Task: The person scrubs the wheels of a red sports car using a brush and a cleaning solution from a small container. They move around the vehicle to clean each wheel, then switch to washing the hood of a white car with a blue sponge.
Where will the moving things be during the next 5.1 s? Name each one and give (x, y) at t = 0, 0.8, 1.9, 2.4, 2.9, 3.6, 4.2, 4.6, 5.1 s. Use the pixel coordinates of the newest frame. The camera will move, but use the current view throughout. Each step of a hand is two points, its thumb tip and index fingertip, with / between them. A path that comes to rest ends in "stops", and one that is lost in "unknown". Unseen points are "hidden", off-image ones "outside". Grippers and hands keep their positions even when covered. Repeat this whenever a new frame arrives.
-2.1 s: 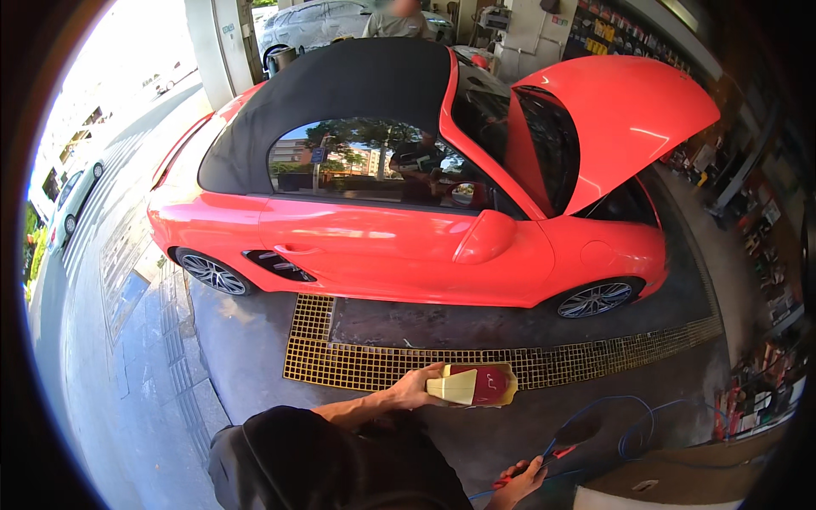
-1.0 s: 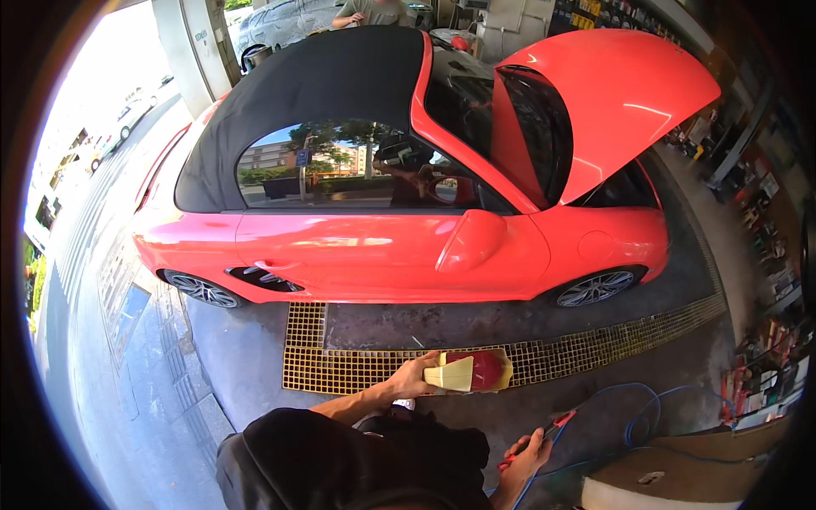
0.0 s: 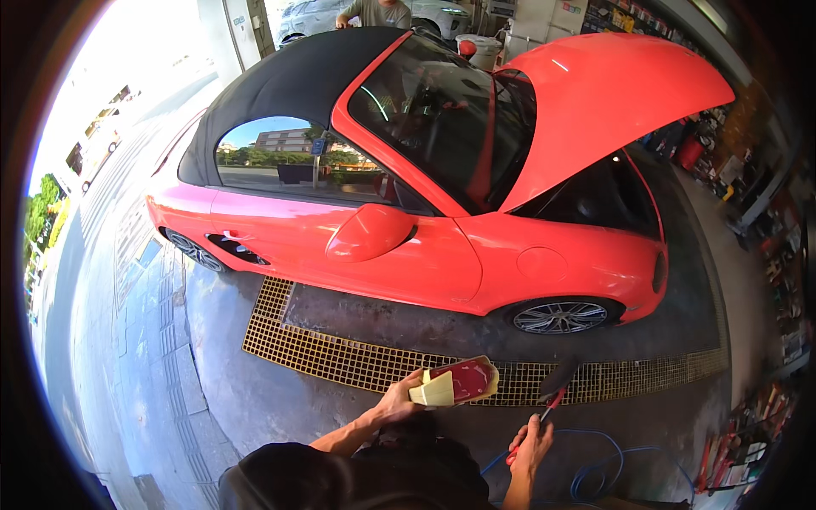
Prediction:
cut-open yellowish plastic jug: (456, 384) (465, 381) (454, 360) stops
red and black tire brush: (547, 408) (517, 382) (483, 395) (498, 389) (497, 352) (466, 355) (486, 354) (482, 355) (488, 358)
left hand: (428, 406)/(431, 384) (454, 406)/(453, 399) (474, 441)/(465, 434) (522, 476)/(517, 475) (460, 413)/(456, 407) (445, 376)/(443, 368) stops
right hand: (537, 415)/(533, 419) (518, 392)/(519, 397) (481, 402)/(472, 405) (501, 395)/(492, 404) (501, 362)/(506, 360) (476, 353)/(481, 352) (495, 357)/(495, 358) (496, 356)/(491, 350) (504, 357)/(495, 350)

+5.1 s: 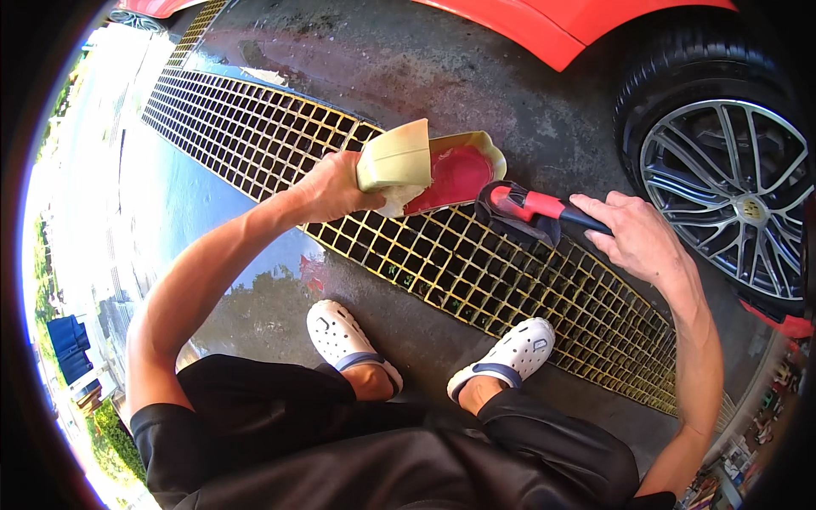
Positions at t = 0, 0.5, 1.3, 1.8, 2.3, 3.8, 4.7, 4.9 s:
cut-open yellowish plastic jug: (428, 170) (425, 169) (427, 182) (431, 180) (424, 184) (434, 187) stops
red and black tire brush: (544, 213) (532, 219) (540, 229) (543, 242) (526, 261) (512, 248) (732, 113) (633, 125)
left hand: (379, 202)/(382, 181) (376, 204)/(380, 180) (374, 204)/(384, 180) (374, 201)/(383, 180) (362, 205)/(378, 179) (373, 204)/(387, 180) stops
right hand: (595, 236)/(579, 199) (571, 252)/(563, 214) (566, 255)/(562, 256) (567, 277)/(559, 263) (560, 298)/(557, 266) (536, 273)/(524, 282) (699, 130)/(716, 144) (617, 154)/(638, 159)

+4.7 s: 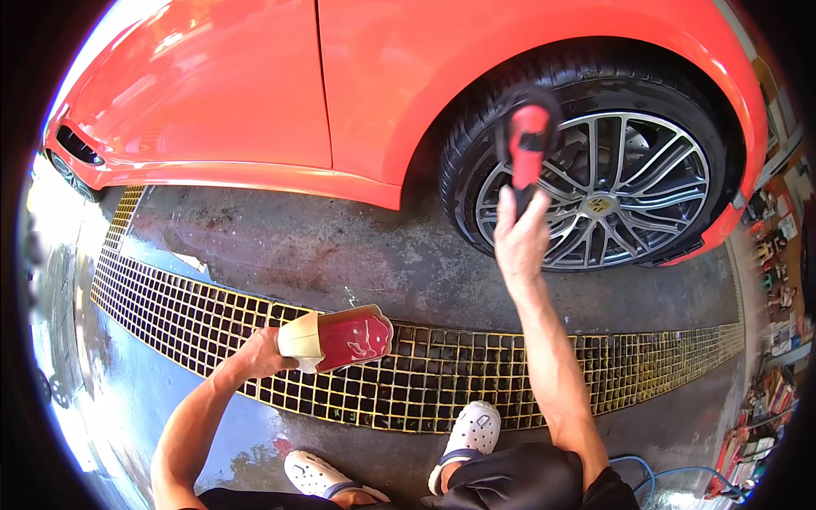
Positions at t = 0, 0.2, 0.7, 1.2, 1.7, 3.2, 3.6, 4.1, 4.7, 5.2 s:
cut-open yellowish plastic jug: (335, 339) (337, 338) (336, 338) (339, 334) (349, 332) (415, 336) (415, 346) (392, 348) (372, 346) (358, 340)
red and black tire brush: (525, 156) (466, 218) (495, 168) (472, 244) (488, 269) (674, 276) (673, 243) (639, 280) (564, 285) (589, 283)
left hand: (296, 365)/(303, 345) (300, 366)/(306, 343) (295, 362)/(299, 345) (292, 363)/(292, 346) (290, 361)/(293, 335) (269, 361)/(280, 326) (260, 366)/(268, 336) (242, 355)/(247, 334) (236, 347)/(236, 337) (221, 350)/(224, 343)
right hand: (502, 194)/(526, 190) (464, 248)/(483, 241) (482, 210)/(505, 198) (484, 269)/(498, 263) (498, 292)/(511, 284) (665, 296)/(675, 300) (663, 248)/(654, 258) (633, 282)/(620, 289) (562, 282)/(549, 286) (590, 281)/(576, 284)

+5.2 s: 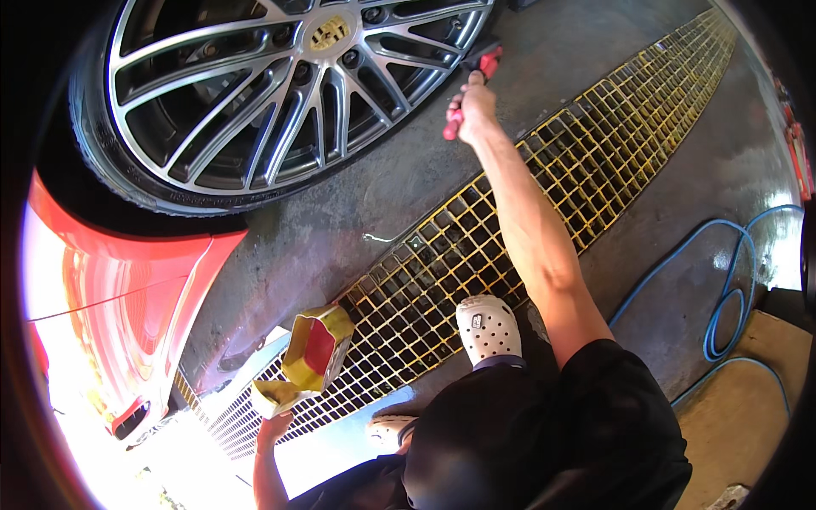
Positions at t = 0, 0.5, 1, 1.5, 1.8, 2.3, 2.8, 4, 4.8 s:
red and black tire brush: (476, 79) (447, 118) outside (120, 31) hidden outside outside outside outside
left hand: (289, 416)/(288, 409) (298, 418)/(291, 399) (286, 418)/(282, 403) (288, 397)/(283, 386) (286, 397)/(283, 387) (285, 410)/(282, 397) (290, 410)/(288, 400) (270, 378)/(272, 357) (275, 386)/(278, 368)
right hand: (474, 76)/(463, 93) (464, 106)/(449, 125) outside (146, 59)/(200, 22) outside outside outside (161, 30)/(216, 10) (206, 5)/outside

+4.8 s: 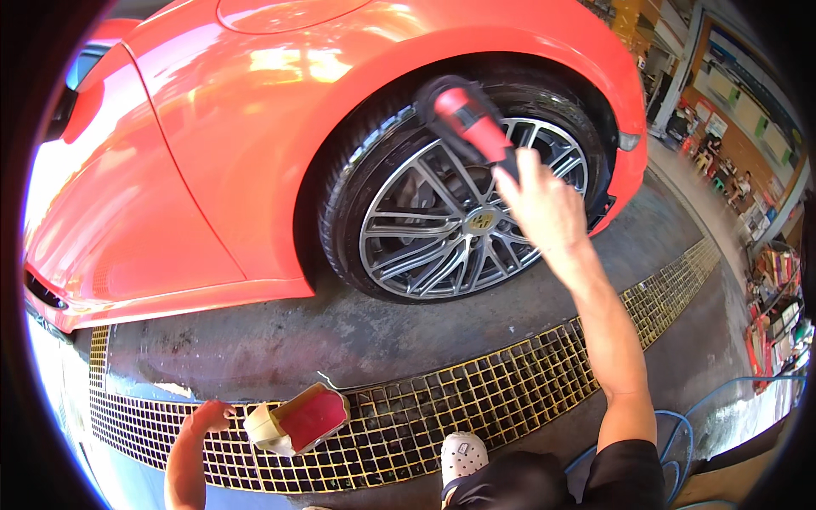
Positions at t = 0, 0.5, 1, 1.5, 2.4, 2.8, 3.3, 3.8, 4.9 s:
red and black tire brush: (478, 131) (598, 155) (397, 181) (380, 313) (436, 316) (499, 306) (574, 275) (605, 180) (597, 188)
left hand: (224, 423)/(234, 412) (211, 433)/(218, 420) (210, 429)/(221, 417) (209, 421)/(221, 410) (184, 447)/(193, 433) (200, 444)/(206, 433) (185, 432)/(189, 421) (176, 444)/(181, 434) (210, 436)/(219, 426)
right hand: (498, 176)/(525, 169) (605, 163)/(599, 180) (403, 225)/(430, 211) (403, 325)/(407, 318) (458, 322)/(464, 312) (516, 320)/(526, 310) (570, 287)/(567, 301) (598, 177)/(592, 197) (591, 205)/(596, 217)

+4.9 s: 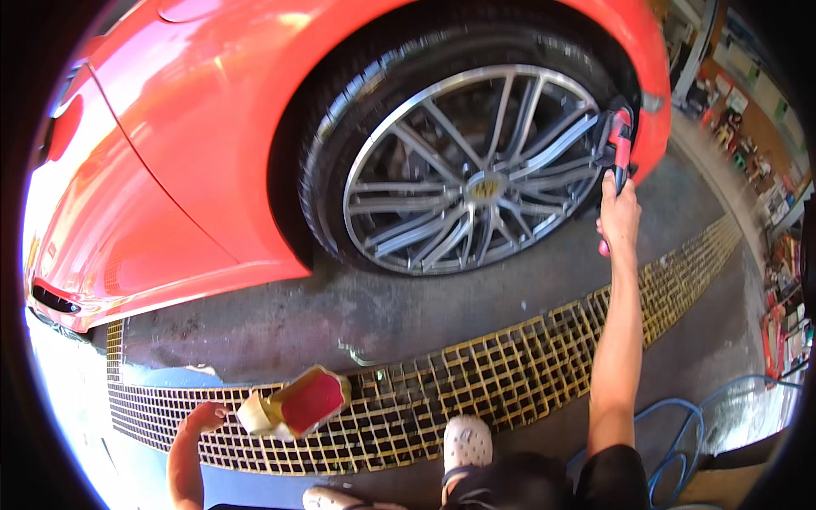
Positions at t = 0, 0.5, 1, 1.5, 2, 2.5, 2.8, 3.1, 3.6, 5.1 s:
cut-open yellowish plastic jug: (296, 404) (301, 400) (291, 397) (292, 403) (289, 397) (296, 425) (321, 484) hidden hidden (677, 48)
red and black tire brush: (620, 153) (511, 276) (397, 302) (344, 290) (314, 323) (342, 438) outside hidden hidden (702, 44)
left hand: (223, 417)/(232, 407) (238, 442)/(242, 432) (280, 441)/(274, 415) (290, 436)/(277, 405) (286, 432)/(282, 404) (297, 471)/(284, 461) outside unknown
right hand: (612, 172)/(619, 185) (509, 269)/(497, 280) (393, 291)/(386, 296) (357, 278)/(340, 288) (339, 364)/(332, 384) (378, 496)/(381, 499) unknown

